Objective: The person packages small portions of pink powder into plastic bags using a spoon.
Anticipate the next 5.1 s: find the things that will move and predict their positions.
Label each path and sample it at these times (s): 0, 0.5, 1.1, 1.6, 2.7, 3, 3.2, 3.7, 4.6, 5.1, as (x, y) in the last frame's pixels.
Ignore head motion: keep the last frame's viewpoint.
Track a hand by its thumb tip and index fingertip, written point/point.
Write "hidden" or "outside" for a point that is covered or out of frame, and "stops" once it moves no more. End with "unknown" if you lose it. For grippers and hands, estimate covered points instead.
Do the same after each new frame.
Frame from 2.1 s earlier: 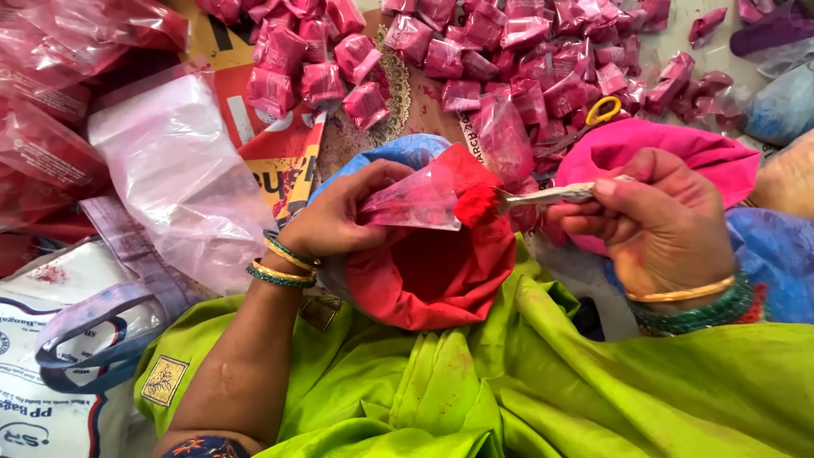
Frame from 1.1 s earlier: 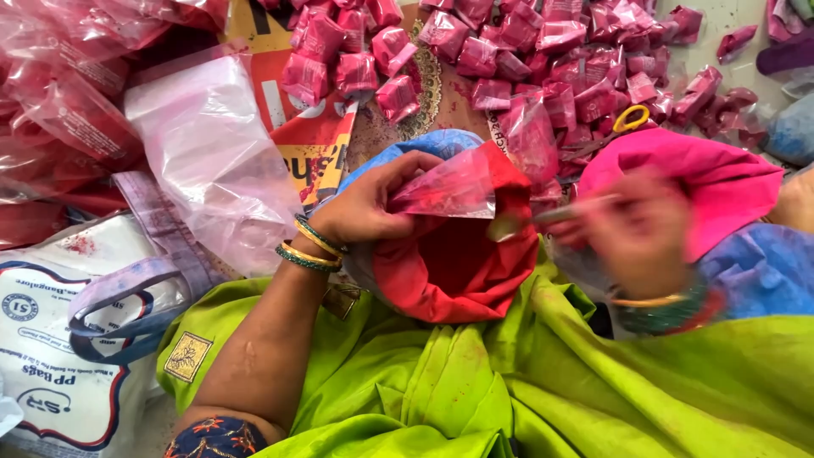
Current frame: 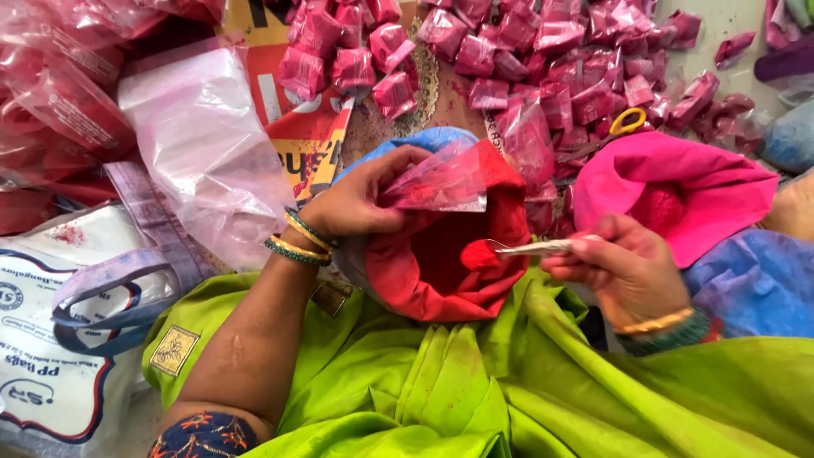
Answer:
metal spoon: (528, 249) (571, 218) (560, 220) (559, 217) (481, 244) (484, 239) (475, 226) (594, 177) (472, 256) (539, 264)
small clear plastic pouch: (439, 183) (449, 205) (452, 217) (460, 220) (463, 227) (456, 223) (451, 216) (442, 186) (442, 188) (443, 193)
left hand: (400, 221)/(438, 165) (405, 230)/(448, 180) (406, 237)/(456, 198) (416, 243)/(462, 204) (460, 252)/(487, 166) (450, 255)/(485, 164) (445, 259)/(484, 163) (437, 237)/(468, 142) (430, 239)/(467, 149) (425, 241)/(470, 158)
right hand: (590, 242)/(594, 237) (649, 216)/(658, 210) (629, 215)/(637, 210) (620, 216)/(631, 215) (548, 298)/(560, 294) (531, 275)/(542, 275) (532, 258)/(550, 268) (656, 167)/(654, 165) (496, 252)/(506, 252) (597, 255)/(602, 250)

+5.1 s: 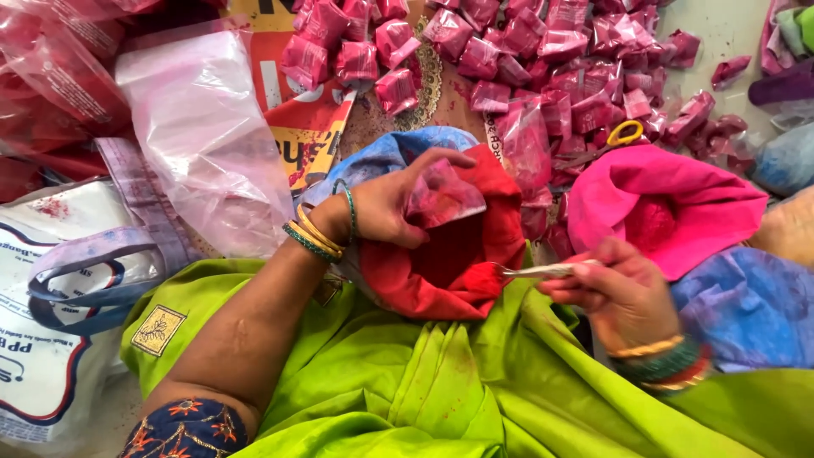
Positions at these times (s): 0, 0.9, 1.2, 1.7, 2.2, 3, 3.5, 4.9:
metal spoon: (532, 271) (541, 219) (545, 221) (543, 221) (460, 249) (494, 268) (466, 261) (487, 251)
small clear plastic pouch: (443, 196) (452, 228) (452, 231) (451, 228) (456, 226) (454, 209) (453, 211) (452, 199)
left hand: (422, 243)/(472, 162) (421, 252)/(481, 191) (419, 252)/(477, 196) (418, 251)/(474, 198) (425, 260)/(477, 188) (424, 240)/(475, 176) (445, 258)/(474, 180) (430, 236)/(471, 168)
right hand: (589, 266)/(594, 261) (603, 213)/(611, 214) (605, 214)/(613, 214) (599, 219)/(611, 219) (506, 299)/(517, 304) (510, 264)/(515, 266) (476, 254)/(482, 220) (501, 246)/(498, 241)

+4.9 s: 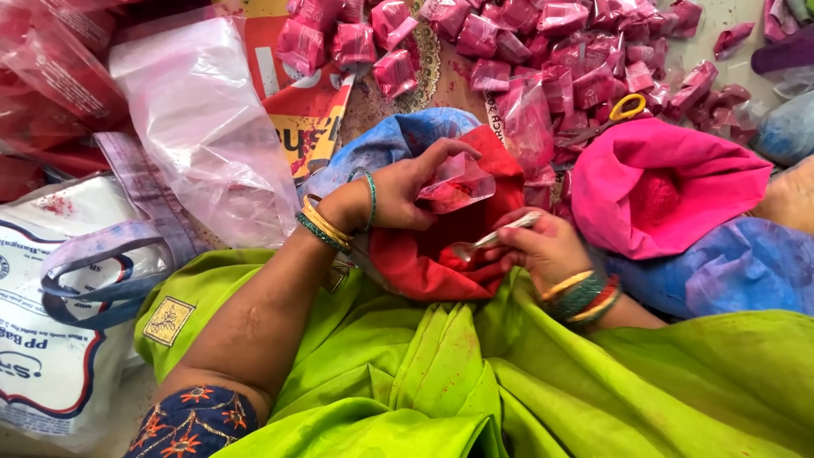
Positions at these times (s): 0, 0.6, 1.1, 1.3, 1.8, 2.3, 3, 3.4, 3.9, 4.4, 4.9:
metal spoon: (491, 238) (569, 175) (578, 191) (530, 223) (484, 277) stops
small clear plastic pouch: (455, 186) (449, 185) (457, 188) (453, 185) (488, 229) (623, 247) (630, 217) (611, 212) (563, 247) (543, 261) (532, 263)
left hand: (434, 224)/(473, 153) (432, 225)/(478, 153) (433, 225)/(476, 155) (431, 223)/(475, 151) (457, 272)/(520, 188) (566, 311)/(618, 221) (533, 223)/(531, 218) (519, 207)/(516, 209) (518, 266)/(551, 215) (512, 292)/(548, 245) (486, 292)/(548, 242)
right hand: (505, 233)/(502, 227) (587, 174)/(585, 161) (600, 211)/(613, 200) (543, 223)/(545, 208) (527, 264)/(512, 246) (707, 327)/(698, 288) (697, 318)/(697, 228) (702, 289)/(688, 276) (649, 318)/(628, 291) (630, 345)/(591, 304) (670, 314)/(593, 248)

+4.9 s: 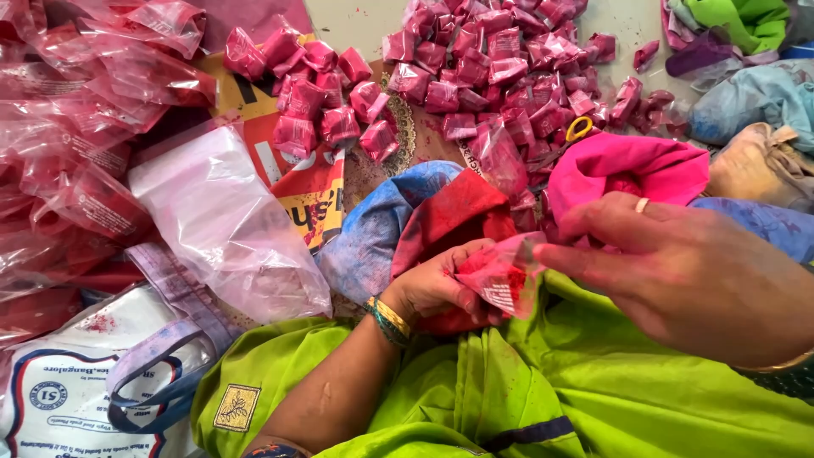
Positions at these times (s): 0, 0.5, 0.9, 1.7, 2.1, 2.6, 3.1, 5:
small clear plastic pouch: (502, 274) (501, 270) (502, 253) (499, 232) (509, 237) (504, 226) (514, 231) hidden
left hand: (473, 308)/(513, 254) (488, 302)/(510, 264) (510, 299)/(516, 229) (415, 181)/(477, 171) (439, 191)/(502, 195) (470, 241)/(493, 212) (489, 247)/(497, 215) (420, 236)/(445, 251)
right hand: (612, 287)/(540, 250) (571, 305)/(501, 277) (532, 286)/(521, 271) (556, 276)/(526, 250) (582, 281)/(556, 256) (575, 256)/(538, 190) (540, 276)/(513, 224) outside

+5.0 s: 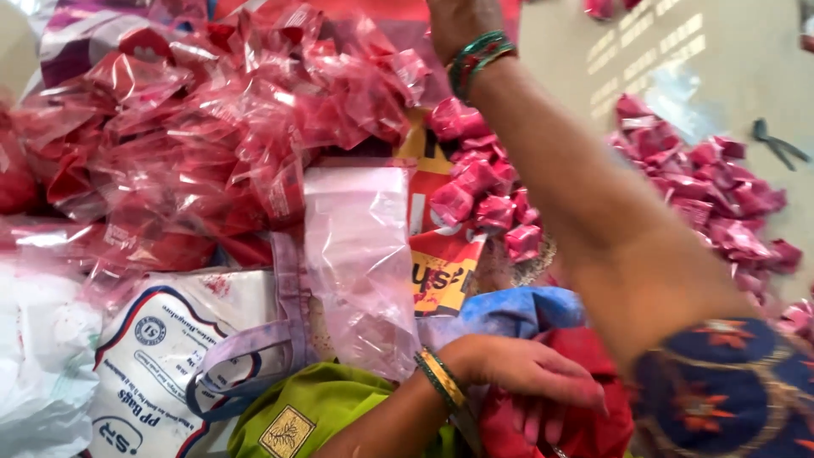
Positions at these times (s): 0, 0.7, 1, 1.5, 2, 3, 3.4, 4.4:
small clear plastic pouch: (662, 318) (662, 318) (662, 318) (662, 318) (655, 312) (686, 293) (654, 316) (639, 334)
left hand: (591, 393)/(598, 413) (575, 326)/(576, 321) (558, 289)/(560, 272) (549, 278)/(545, 235) (561, 288)/(559, 249) (590, 305)/(590, 294) (636, 351)/(629, 324) (612, 332)/(612, 324)
right hand: (436, 11)/(426, 3) outside outside/(796, 449) (717, 377)/(719, 350) (663, 340)/(664, 312) (710, 302)/(709, 285) (695, 334)/(680, 304) (675, 363)/(662, 332)

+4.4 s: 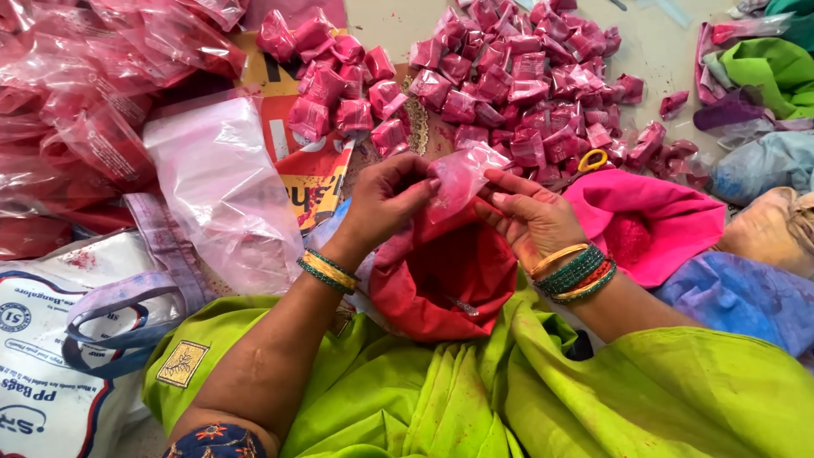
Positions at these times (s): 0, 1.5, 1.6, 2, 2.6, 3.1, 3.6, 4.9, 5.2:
metal spoon: (463, 307) (463, 307) (463, 307) (463, 307) (463, 307) (449, 304) (475, 277) (497, 258) (497, 231)
small clear plastic pouch: (460, 181) (473, 193) (470, 193) (442, 219) (406, 203) (396, 204) (396, 206) (397, 205) (406, 211)
left hand: (435, 186)/(436, 180) (490, 264)/(493, 245) (494, 257)/(485, 233) (427, 188)/(402, 139) (369, 160)/(372, 140) (359, 160)/(370, 142) (360, 161)/(371, 144) (357, 165)/(364, 150) (367, 170)/(374, 158)
right hand: (501, 198)/(489, 177) (503, 262)/(498, 243) (505, 247)/(455, 203) (483, 247)/(432, 213) (477, 271)/(455, 247) (483, 318)/(453, 310) (479, 277)/(472, 273) (546, 263)/(534, 254) (546, 235)/(533, 225)

